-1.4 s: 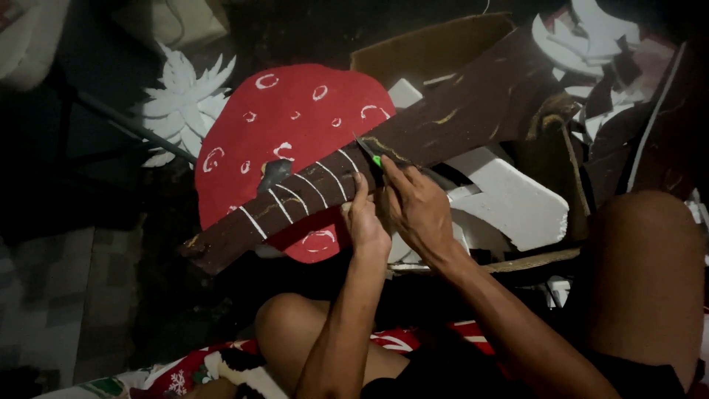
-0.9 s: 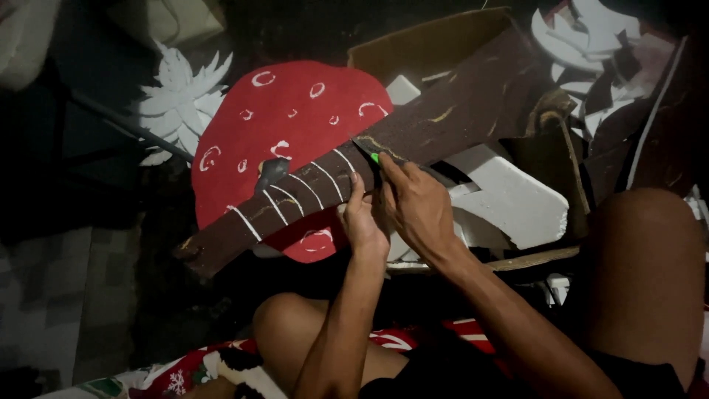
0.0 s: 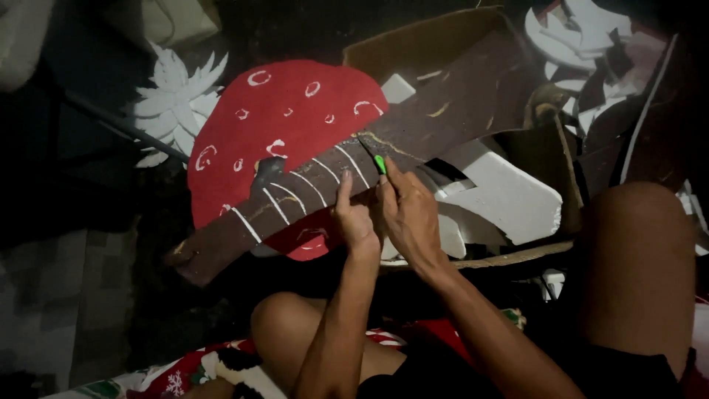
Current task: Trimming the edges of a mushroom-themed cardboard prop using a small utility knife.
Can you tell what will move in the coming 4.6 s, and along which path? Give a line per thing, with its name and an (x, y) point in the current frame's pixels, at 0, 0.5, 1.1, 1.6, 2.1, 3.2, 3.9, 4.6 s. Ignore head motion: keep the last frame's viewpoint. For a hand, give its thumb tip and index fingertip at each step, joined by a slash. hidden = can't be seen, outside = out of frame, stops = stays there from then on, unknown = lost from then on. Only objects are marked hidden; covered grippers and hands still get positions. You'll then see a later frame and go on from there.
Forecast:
green-handled utility knife: (380, 164) (388, 174) (389, 192) (396, 203) (401, 218) (403, 191) (402, 199) (396, 139)
left hand: (349, 159)/(361, 176) (350, 169)/(354, 180) (350, 166)/(350, 185) (352, 167)/(349, 187) (346, 167)/(344, 189) (340, 168)/(344, 177) stops
right hand: (384, 181)/(384, 163) (394, 189)/(392, 170) (392, 209)/(394, 186) (397, 220)/(401, 196) (399, 239)/(408, 211) (417, 204)/(406, 190) (414, 214)/(405, 195) (380, 161)/(402, 142)

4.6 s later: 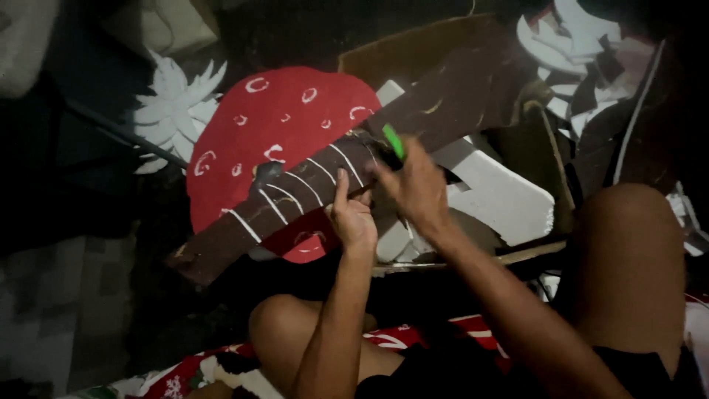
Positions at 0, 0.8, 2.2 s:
long brown tree-trunk cutout with white stripes: (382, 137) (392, 155) (399, 149)
green-handled utility knife: (393, 141) (408, 112) (397, 143)
left hand: (339, 167)/(343, 180) (363, 167)/(372, 185) (360, 167)/(350, 191)
right hand: (378, 163)/(400, 144) (405, 129)/(412, 113) (411, 158)/(404, 144)

